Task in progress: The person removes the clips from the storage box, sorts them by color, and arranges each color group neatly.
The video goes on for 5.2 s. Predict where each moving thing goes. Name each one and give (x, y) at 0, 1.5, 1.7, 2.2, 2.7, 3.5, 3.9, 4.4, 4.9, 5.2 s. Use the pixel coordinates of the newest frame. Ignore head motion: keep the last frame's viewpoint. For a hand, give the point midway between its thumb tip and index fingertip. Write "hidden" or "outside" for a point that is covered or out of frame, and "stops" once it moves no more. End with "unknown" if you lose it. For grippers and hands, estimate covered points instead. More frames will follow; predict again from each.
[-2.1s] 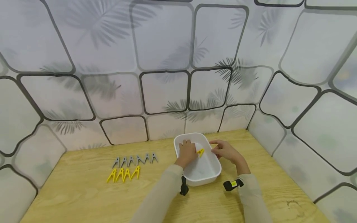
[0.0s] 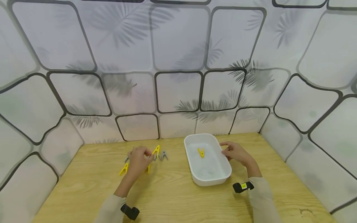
yellow clip: (156, 151) (154, 167) stops
left hand: (153, 156) (151, 172) (151, 172) (152, 166) (165, 156) (198, 147) stops

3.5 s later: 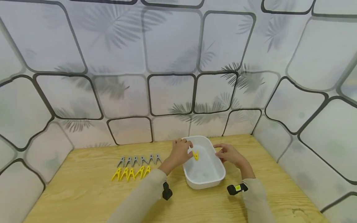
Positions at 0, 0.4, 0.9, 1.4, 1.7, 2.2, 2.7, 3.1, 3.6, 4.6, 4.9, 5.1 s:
yellow clip: (196, 156) (196, 156) (196, 156) (195, 157) (197, 153) (195, 140) (181, 135) (164, 142) (155, 159) (156, 169) stops
left hand: (192, 150) (193, 151) (193, 152) (191, 154) (192, 152) (190, 141) (177, 138) (160, 146) (153, 166) (156, 174) (158, 172) (158, 170)

